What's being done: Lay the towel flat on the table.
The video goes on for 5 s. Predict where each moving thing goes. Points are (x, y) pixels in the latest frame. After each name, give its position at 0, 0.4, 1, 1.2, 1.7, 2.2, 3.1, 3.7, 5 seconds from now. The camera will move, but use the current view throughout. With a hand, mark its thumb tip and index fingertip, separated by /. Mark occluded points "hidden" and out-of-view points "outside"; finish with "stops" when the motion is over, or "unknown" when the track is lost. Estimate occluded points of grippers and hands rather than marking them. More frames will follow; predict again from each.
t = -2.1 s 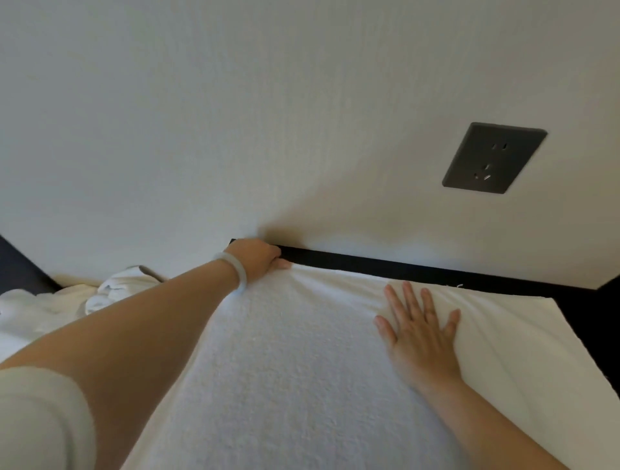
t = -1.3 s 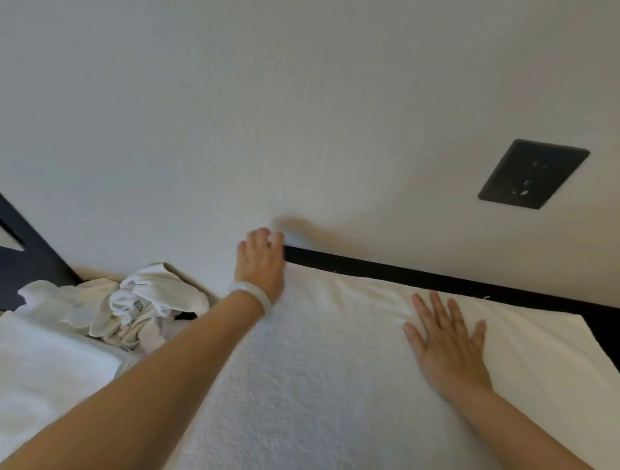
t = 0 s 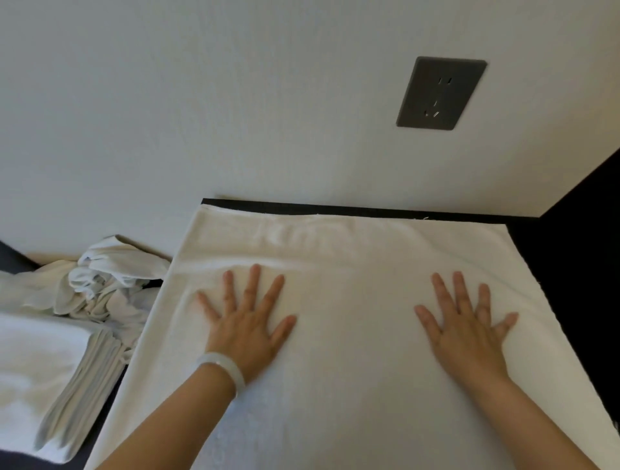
white towel: (354, 339) (364, 329) (356, 338) (363, 337) (350, 340) (353, 348) (356, 331) (359, 336) (360, 338)
left hand: (291, 317)/(277, 272) (324, 263)/(313, 233) (284, 322)/(281, 286) (206, 297)/(192, 267) (317, 322)/(308, 297) (322, 326)/(313, 280) (303, 279)/(289, 247) (309, 357)/(299, 324) (260, 374)/(251, 323)
right hand: (423, 306)/(442, 275) (390, 266)/(403, 244) (300, 318)/(314, 298) (301, 323)/(310, 294) (448, 340)/(455, 304) (517, 327)/(553, 315) (380, 285)/(398, 259) (366, 344)/(378, 317) (345, 356)/(366, 323)

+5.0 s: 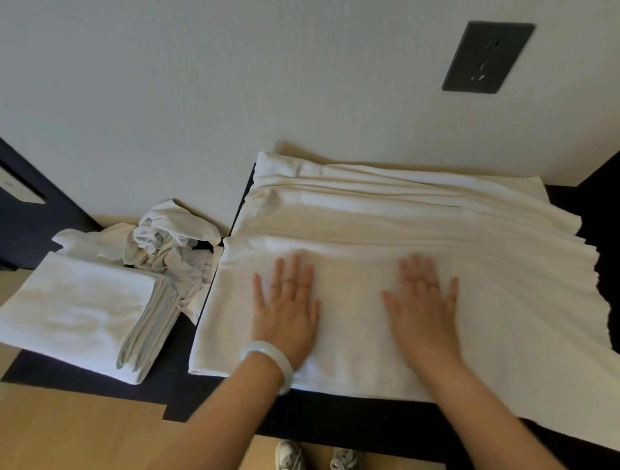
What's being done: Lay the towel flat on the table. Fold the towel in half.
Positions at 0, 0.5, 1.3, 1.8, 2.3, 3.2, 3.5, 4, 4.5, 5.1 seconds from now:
white towel: (402, 276) (401, 275) (407, 282) (397, 276) (386, 278) (411, 286) (401, 287) (388, 293) (394, 298) (407, 289)
left hand: (316, 299)/(305, 262) (262, 326)/(251, 287) (392, 321)/(371, 302) (409, 316)/(412, 281) (410, 315)/(407, 287) (248, 313)/(234, 273) (214, 342)/(191, 335) (197, 366)/(193, 333) (189, 335)/(203, 322) (216, 248)/(218, 270)
right hand: (387, 291)/(405, 269) (407, 328)/(422, 295) (511, 346)/(498, 299) (556, 318)/(584, 293) (448, 308)/(457, 281) (329, 332)/(338, 300) (321, 333)/(328, 299) (315, 336)/(324, 302) (288, 410)/(272, 364) (378, 386)/(381, 379)

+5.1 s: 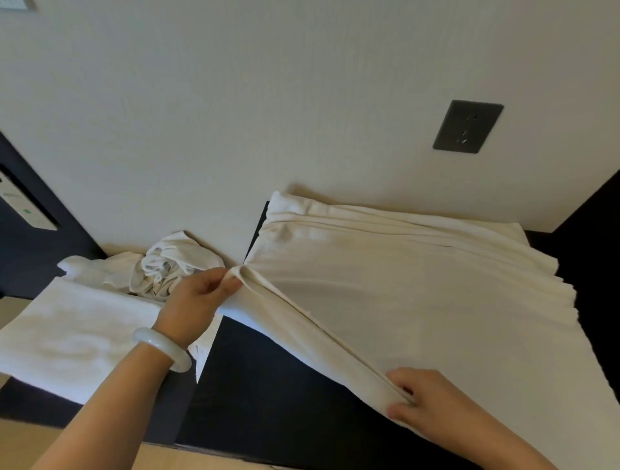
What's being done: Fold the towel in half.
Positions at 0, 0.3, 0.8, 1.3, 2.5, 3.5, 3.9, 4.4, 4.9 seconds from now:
white towel: (412, 315) (406, 305) (398, 287) (398, 325) (367, 243) (365, 263) (365, 265) (329, 270) (317, 278)
left hand: (242, 274)/(243, 293) (258, 275)/(255, 294) (265, 248)/(261, 260) (233, 339)/(226, 362) (255, 196)/(257, 202) (259, 207)/(254, 222) (254, 216)/(249, 228) (243, 261)/(239, 263) (233, 322)/(231, 348)
right hand: (386, 411)/(388, 405) (441, 372)/(431, 368) (402, 270)/(413, 278) (427, 359)/(424, 354) (399, 206)/(414, 216) (353, 217)/(359, 213) (302, 245)/(310, 244) (243, 241)/(246, 229) (239, 245)/(244, 228)

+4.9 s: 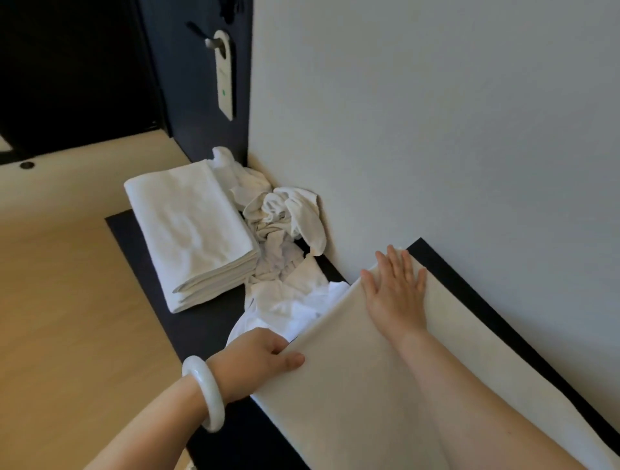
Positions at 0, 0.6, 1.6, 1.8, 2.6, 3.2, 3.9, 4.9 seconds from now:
white towel: (426, 392) (422, 411) outside outside outside outside outside outside
left hand: (306, 354)/(286, 377) (347, 361)/(350, 307) (402, 438)/(411, 379) (397, 434)/(410, 375) (412, 427)/(418, 371) outside outside outside
right hand: (366, 270)/(380, 250) (369, 270)/(380, 251) (403, 435)/(428, 407) outside outside outside outside outside

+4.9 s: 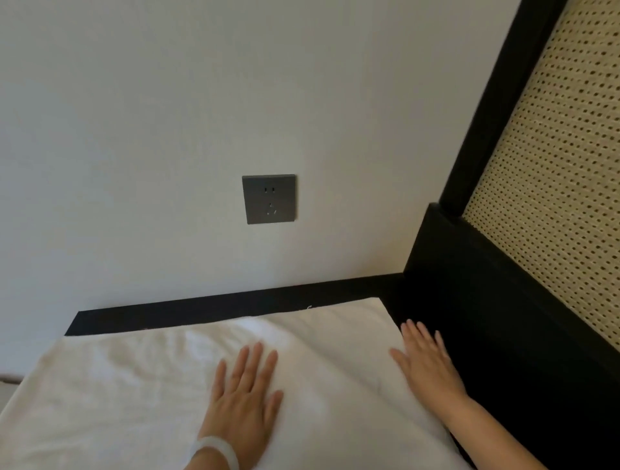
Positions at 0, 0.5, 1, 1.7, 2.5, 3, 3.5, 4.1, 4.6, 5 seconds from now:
left hand: (271, 385)/(265, 359) (272, 384)/(266, 358) (270, 386)/(264, 359) (271, 384)/(265, 355) (273, 384)/(265, 361) (273, 324)/(272, 307) (280, 320)/(276, 312) (269, 317)/(271, 303) (320, 339)/(312, 315) (328, 356)/(320, 322)
right hand: (393, 343)/(403, 318) (359, 323)/(355, 322) (343, 398)/(349, 391) (389, 350)/(381, 317) (375, 297)/(374, 296) (372, 301)/(367, 293) (341, 311)/(340, 304) (342, 295)/(349, 294) (347, 298)/(360, 278) (365, 335)/(378, 310)

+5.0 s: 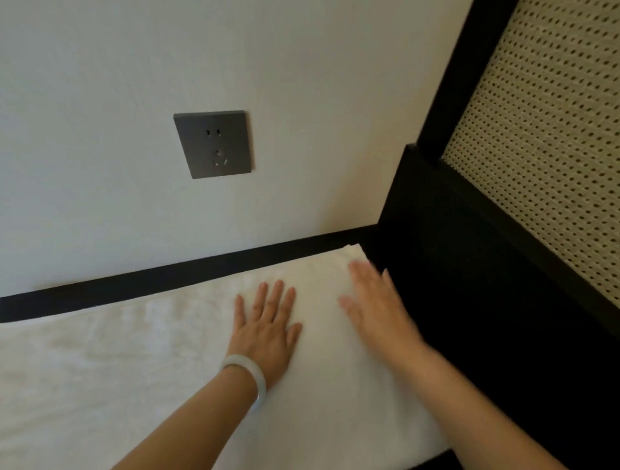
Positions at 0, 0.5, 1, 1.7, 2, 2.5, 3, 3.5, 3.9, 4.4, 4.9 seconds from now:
white towel: (199, 373) (206, 389) (208, 405) (219, 382) (226, 373) (232, 369) (226, 382) (224, 379) (212, 376) (217, 388) (215, 405)
left hand: (299, 321)/(290, 285) (323, 358)/(311, 323) (268, 387)/(267, 359) (157, 333)/(154, 297) (149, 321)/(143, 297) (31, 357)/(27, 322) outside (55, 374)/(28, 349) (206, 361)/(198, 333) (203, 357)/(195, 315) (227, 359)/(210, 322)
right hand: (339, 294)/(352, 266) (374, 386)/(377, 341) (334, 402)/(342, 361) (283, 298)/(282, 266) (289, 266)/(294, 243) (203, 327)/(202, 298) (202, 326)/(199, 291) (201, 327)/(199, 292) (312, 295)/(302, 269) (349, 288)/(363, 259) (351, 333)/(358, 298)

